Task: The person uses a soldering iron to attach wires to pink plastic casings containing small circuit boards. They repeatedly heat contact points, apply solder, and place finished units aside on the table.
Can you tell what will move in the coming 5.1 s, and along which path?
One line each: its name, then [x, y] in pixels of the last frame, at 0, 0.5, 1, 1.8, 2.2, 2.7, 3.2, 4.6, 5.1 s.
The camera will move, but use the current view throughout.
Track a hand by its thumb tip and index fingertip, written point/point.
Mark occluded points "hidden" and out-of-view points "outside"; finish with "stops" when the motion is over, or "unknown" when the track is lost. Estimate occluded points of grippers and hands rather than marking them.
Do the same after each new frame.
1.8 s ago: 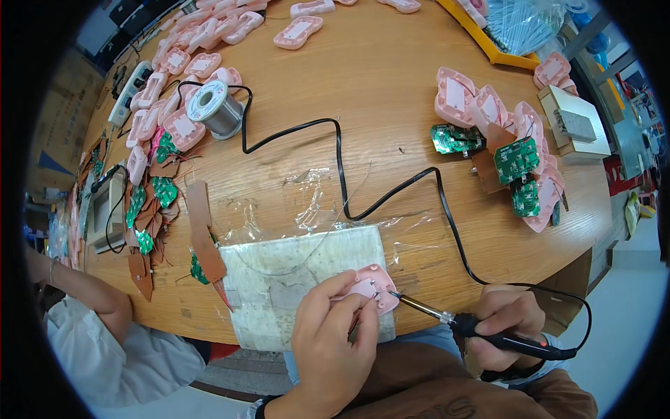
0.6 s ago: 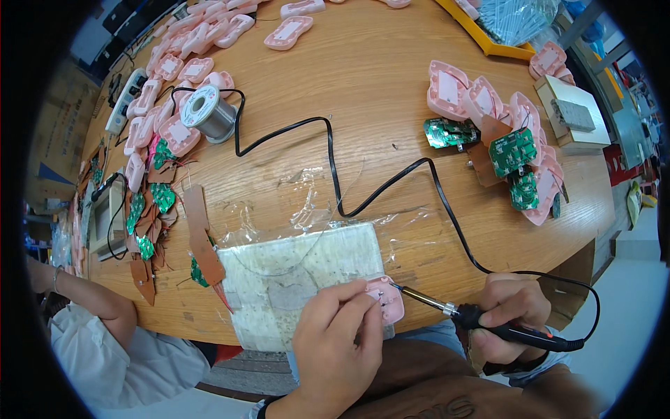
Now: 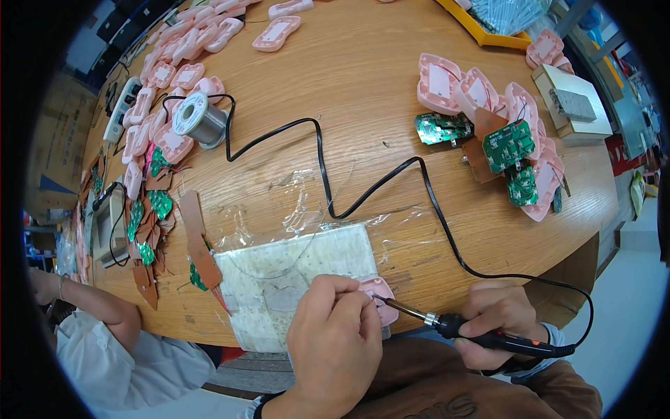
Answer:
black soldering iron: [471, 331] [477, 329] [503, 308] [598, 263] [585, 215] [582, 225] [560, 256] [475, 338] [463, 342]
pink plastic casing: [377, 301] [376, 301] [368, 304] [490, 89] [483, 91] stops
pink plastic casing: [276, 34] [276, 34] [276, 34] [276, 34] [281, 33] [360, 298] [343, 305] [350, 306] [350, 305]
thin solder wire: [295, 261] [295, 261] [295, 261] hidden hidden hidden [336, 185] [364, 315] [366, 309]
left hand: [368, 306]/[365, 303] [367, 305]/[364, 300] [365, 323]/[353, 296] [503, 103]/[458, 80] [283, 46]/[259, 37] [334, 324]/[333, 265] [341, 197]/[333, 181] [354, 326]/[348, 324] [354, 326]/[346, 325]
right hand: [453, 343]/[466, 331] [459, 343]/[474, 329] [487, 328]/[521, 305] [604, 290]/[608, 273] [594, 237]/[597, 229] [592, 241]/[597, 229] [562, 269]/[579, 248] [455, 352]/[469, 341] [446, 352]/[457, 347]

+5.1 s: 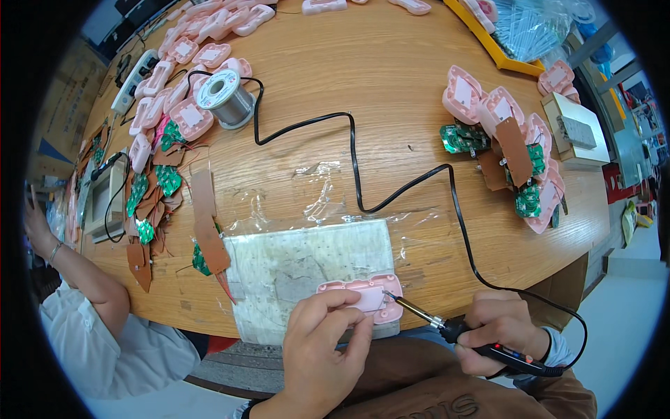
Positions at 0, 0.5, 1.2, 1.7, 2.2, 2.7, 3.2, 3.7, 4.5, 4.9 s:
black soldering iron: [471, 337] [491, 325] [505, 313] [516, 300] [512, 302] [511, 299] [518, 295] [593, 274] [590, 260] [590, 280]
pink plastic casing: [362, 300] [362, 300] [358, 293] [309, 263] [313, 277] [317, 291] [316, 265] [463, 139] [524, 84] [524, 84]
left hand: [365, 320]/[359, 319] [365, 326]/[360, 321] [361, 328]/[360, 305] [249, 295]/[297, 236] [233, 300]/[293, 245] [277, 355]/[298, 259] [319, 315]/[291, 310] [528, 168]/[500, 134] unknown
right hand: [454, 348]/[466, 341] [475, 336]/[493, 319] [492, 322]/[511, 308] [510, 308]/[528, 293] [507, 311]/[523, 295] [505, 308]/[521, 293] [513, 300]/[527, 286] [595, 294]/[596, 273] [594, 273]/[593, 257] [589, 295]/[597, 277]

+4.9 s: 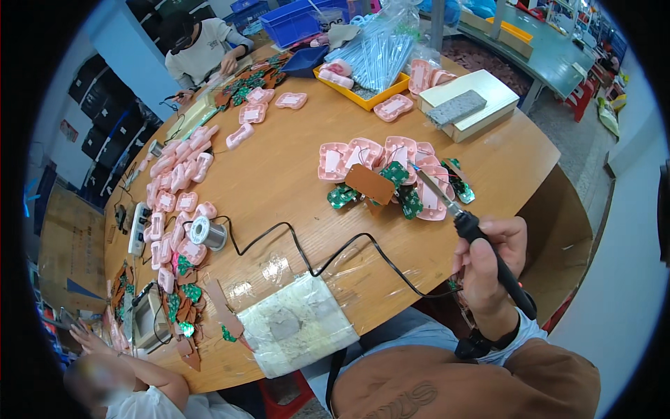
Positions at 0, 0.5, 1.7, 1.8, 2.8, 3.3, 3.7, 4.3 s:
black soldering iron: [472, 233] [451, 237] [431, 219] [430, 219] [412, 249] [408, 246] [464, 232] [495, 201]
pink plastic casing: [193, 249] [193, 249] [195, 255] [195, 258] [322, 335] [322, 335] [307, 237] [399, 98]
left hand: [241, 299]/[233, 271] [287, 311]/[283, 284] [195, 257]/[196, 250] [193, 259]/[193, 253] [313, 295]/[305, 295] [322, 362]/[296, 337] [316, 262]/[297, 244] [285, 250]/[277, 235]
right hand: [475, 245]/[485, 224] [456, 250]/[468, 225] [437, 226]/[445, 211] [435, 226]/[443, 210] [419, 256]/[427, 237] [413, 256]/[422, 235] [474, 247]/[481, 225] [507, 204]/[503, 200]

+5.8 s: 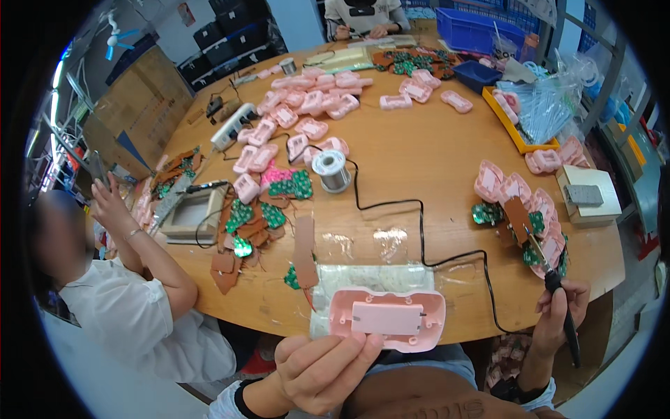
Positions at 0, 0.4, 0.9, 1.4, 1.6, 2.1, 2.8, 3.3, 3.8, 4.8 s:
black soldering iron: [554, 285] [552, 289] [542, 298] [489, 345] [483, 347] [475, 350] [477, 360] [480, 359] [476, 360] [505, 327]
pink plastic casing: [386, 318] [398, 325] [405, 325] [409, 327] [410, 327] [410, 328] [408, 330] [407, 330] [408, 330] [400, 327]
thin solder wire: hidden hidden [402, 294] [410, 335] [412, 333] [412, 333] [410, 339] [412, 339] [411, 337] [365, 293]
left hand: [351, 350]/[369, 344] [397, 343]/[397, 334] [399, 300]/[399, 295] [403, 337]/[400, 333] [405, 336]/[401, 333] [405, 338]/[401, 336] [404, 344]/[400, 341] [404, 342]/[401, 338] [407, 341]/[404, 338] [289, 298]/[302, 280]
right hand: [558, 292]/[563, 283] [557, 296]/[563, 284] [545, 306]/[555, 291] [476, 355]/[489, 341] [470, 357]/[480, 345] [463, 359]/[471, 351] [464, 368]/[474, 363] [466, 368]/[475, 362] [466, 367]/[475, 360] [501, 335]/[516, 323]

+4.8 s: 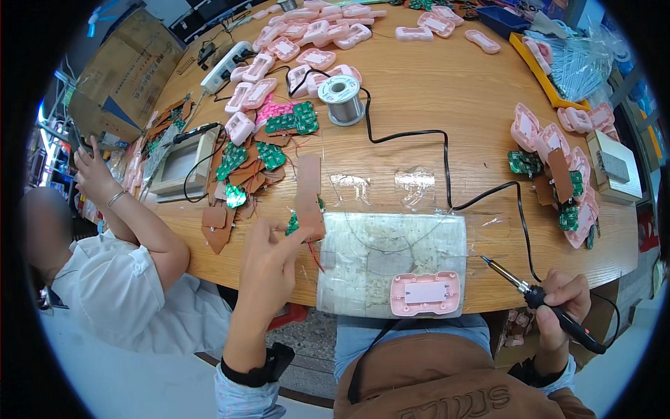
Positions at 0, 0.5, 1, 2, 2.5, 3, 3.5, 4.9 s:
black soldering iron: [542, 302] [546, 301] [537, 258] [543, 265] [542, 268] [531, 287] [538, 305] [517, 331]
brown-backed circuit board with wires: [310, 219] [289, 228] [399, 250] [441, 301] [440, 302] hidden hidden hidden
left hand: [292, 255]/[306, 233] [270, 226]/[270, 209] [390, 268]/[382, 253] [414, 309]/[406, 297] [412, 313]/[404, 300] [472, 315]/[466, 303] [421, 314]/[423, 309] [431, 307]/[428, 304]
right hand: [538, 310]/[554, 298] [542, 308]/[556, 295] [483, 302]/[523, 267] [503, 289]/[533, 266] [503, 295]/[526, 276] [485, 310]/[507, 298] [514, 337]/[550, 299] [501, 340]/[516, 327]

